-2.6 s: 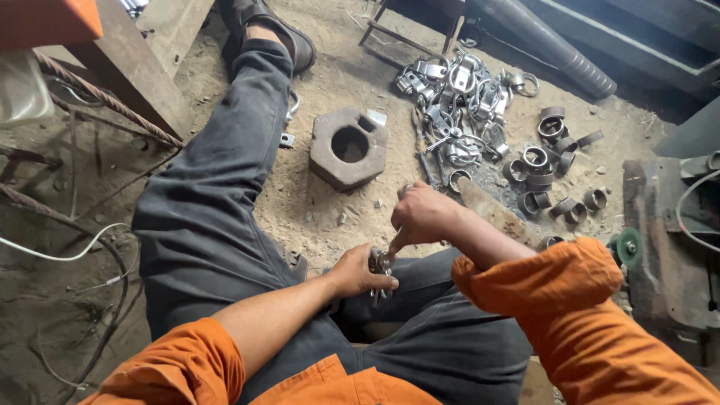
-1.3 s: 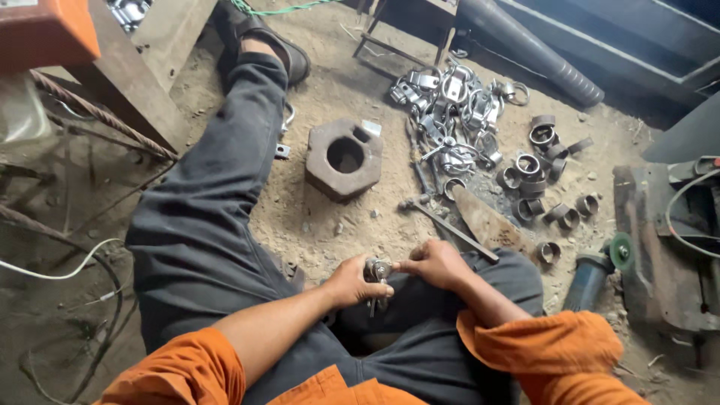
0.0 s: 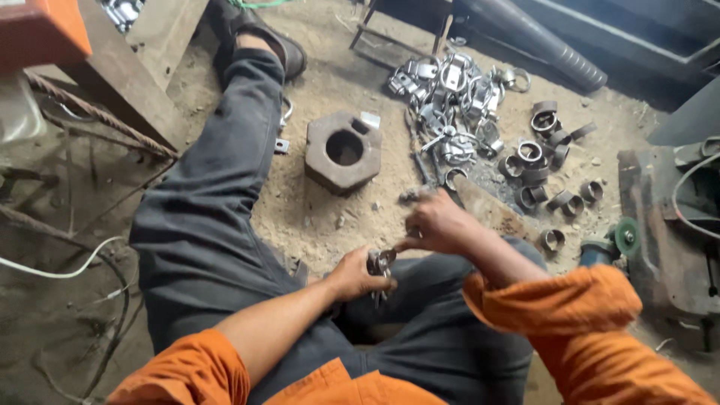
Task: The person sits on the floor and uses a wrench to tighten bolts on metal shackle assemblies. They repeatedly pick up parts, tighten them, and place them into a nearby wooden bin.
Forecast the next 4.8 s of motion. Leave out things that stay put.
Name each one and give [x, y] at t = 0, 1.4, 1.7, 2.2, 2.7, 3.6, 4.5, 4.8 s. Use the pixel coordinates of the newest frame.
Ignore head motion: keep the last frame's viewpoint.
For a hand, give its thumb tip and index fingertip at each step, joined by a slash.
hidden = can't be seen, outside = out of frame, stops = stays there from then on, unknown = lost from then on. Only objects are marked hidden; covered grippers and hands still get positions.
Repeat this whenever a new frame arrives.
brownish open-ended wrench: [403, 245] [397, 245] [391, 242] [388, 242] [398, 252] [385, 241] [401, 243] [384, 241]
right hand: [400, 252]/[420, 237] [392, 258]/[408, 235] [389, 259]/[403, 233] [389, 253]/[402, 228] [393, 254]/[415, 248] [387, 254]/[397, 226] [396, 250]/[421, 236] [385, 257]/[394, 229]

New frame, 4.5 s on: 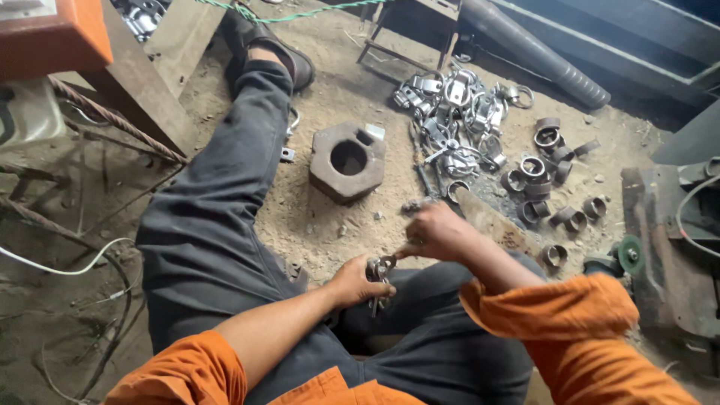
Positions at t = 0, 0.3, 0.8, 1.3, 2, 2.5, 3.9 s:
metal shackle assembly with ring and plate: [378, 277] [375, 276] [382, 277] [378, 277] [377, 275] [374, 258] [375, 225]
brownish open-ended wrench: [403, 252] [385, 249] [407, 265] [393, 251] [405, 268] [408, 253] [399, 237]
left hand: [392, 292]/[377, 269] [391, 290]/[377, 273] [394, 293]/[381, 270] [392, 291]/[379, 272] [385, 296]/[381, 277] [386, 279]/[377, 249] [370, 215]/[368, 199]
right hand: [397, 258]/[422, 245] [386, 265]/[395, 237] [401, 267]/[417, 265] [393, 265]/[407, 241] [404, 271]/[418, 261] [413, 247]/[422, 246] [388, 243]/[393, 250]

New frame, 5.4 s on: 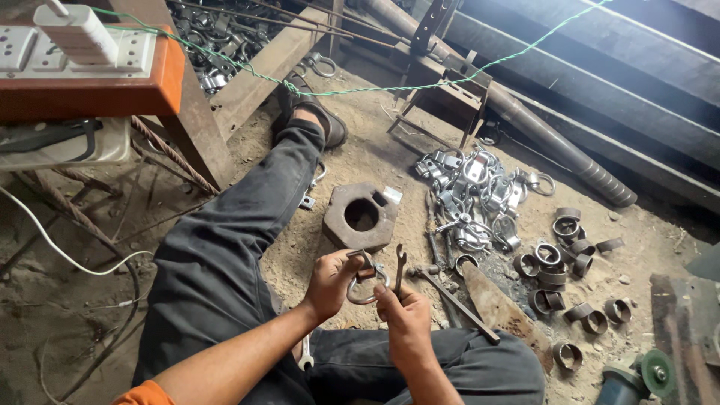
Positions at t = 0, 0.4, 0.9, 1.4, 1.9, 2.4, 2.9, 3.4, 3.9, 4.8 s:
metal shackle assembly with ring and plate: [366, 278] [368, 278] [339, 271] [320, 280] [319, 283] [325, 286] [335, 286] [352, 293] [363, 299] [339, 299]
brownish open-ended wrench: [399, 273] [390, 292] [378, 289] [367, 304] [359, 307] [361, 304] [374, 296] [380, 305] [392, 301] [339, 329]
left hand: [360, 257]/[368, 266] [367, 282]/[374, 246] [324, 239]/[364, 253] [327, 304]/[351, 246] [324, 296]/[350, 249] [337, 280]/[347, 259] [351, 280]/[356, 256] [346, 253]/[370, 290] [365, 279]/[378, 295] [330, 250]/[353, 294]
right hand: [379, 288]/[377, 298] [377, 300]/[375, 309] [381, 303]/[379, 290] [374, 316]/[360, 312] [362, 319]/[351, 306] [366, 315]/[353, 308] [381, 310]/[368, 309] [388, 316]/[373, 321] [398, 314]/[387, 327] [342, 351]/[341, 327]

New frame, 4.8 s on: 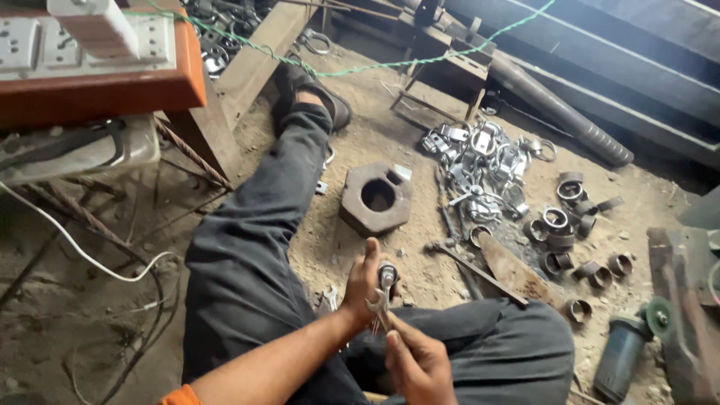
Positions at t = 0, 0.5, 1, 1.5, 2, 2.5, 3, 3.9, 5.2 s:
metal shackle assembly with ring and plate: [385, 287] [384, 288] [387, 291] [386, 298] [388, 299] [382, 291] [382, 283] [384, 280] [389, 312]
brownish open-ended wrench: [384, 316] [400, 300] [394, 306] [398, 307] [409, 304] [418, 303] [392, 304] [398, 286] [426, 302]
left hand: [371, 240]/[396, 280] [376, 239]/[395, 268] [371, 245]/[389, 264] [377, 250]/[391, 272] [384, 251]/[396, 278] [375, 242]/[391, 266] [364, 238]/[388, 262] [368, 238]/[387, 260] [409, 271]/[411, 292]
right hand: [391, 337]/[384, 313] [411, 318]/[400, 321] [402, 321]/[394, 339] [402, 322]/[407, 345] [414, 319]/[429, 335] [424, 312]/[412, 329] [397, 319]/[386, 335] [404, 291]/[414, 305] [435, 304]/[459, 305]

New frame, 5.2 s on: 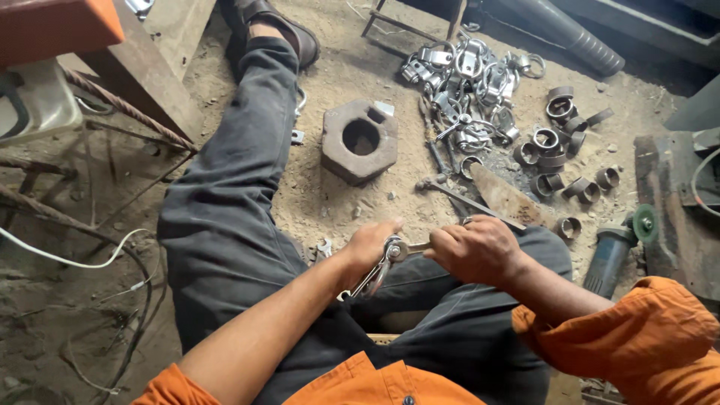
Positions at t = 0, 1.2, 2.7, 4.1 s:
metal shackle assembly with ring and plate: [382, 262] [339, 211] [348, 218] [354, 214]
brownish open-ended wrench: [420, 247] [374, 222] [408, 227] [373, 226]
left hand: [399, 218]/[403, 240] [314, 164]/[338, 185] [332, 175]/[350, 195] [329, 172]/[355, 194]
right hand: [428, 248]/[453, 246] [373, 224]/[367, 221] [418, 230]/[408, 231] [375, 242]/[381, 258]

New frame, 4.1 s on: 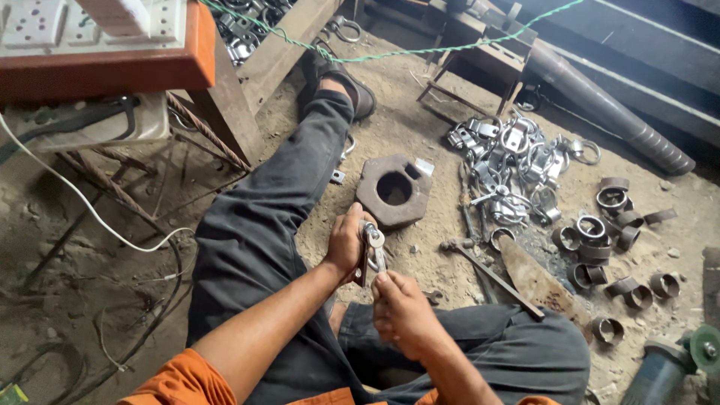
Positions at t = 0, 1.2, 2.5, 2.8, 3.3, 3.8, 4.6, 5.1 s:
metal shackle assembly with ring and plate: [368, 247] [384, 254] [394, 243] [385, 244] [395, 241] [402, 237] [386, 224] [386, 231]
brownish open-ended wrench: [380, 261] [409, 260] [424, 242] [416, 240] [425, 247] [442, 238] [715, 251] [501, 277]
left hand: [353, 204]/[372, 230] [369, 214]/[387, 231] [395, 233]/[393, 219] [373, 210]/[386, 229] [378, 209]/[398, 234] [408, 245]/[407, 227] [389, 223]/[390, 223] [394, 235]/[391, 224]
right hand: [378, 276]/[380, 294] [395, 272]/[397, 273] [417, 261]/[407, 260] [403, 263]/[398, 260] [414, 264]/[413, 262] [429, 255]/[421, 259] [628, 286]/[602, 275] [534, 275]/[514, 272]

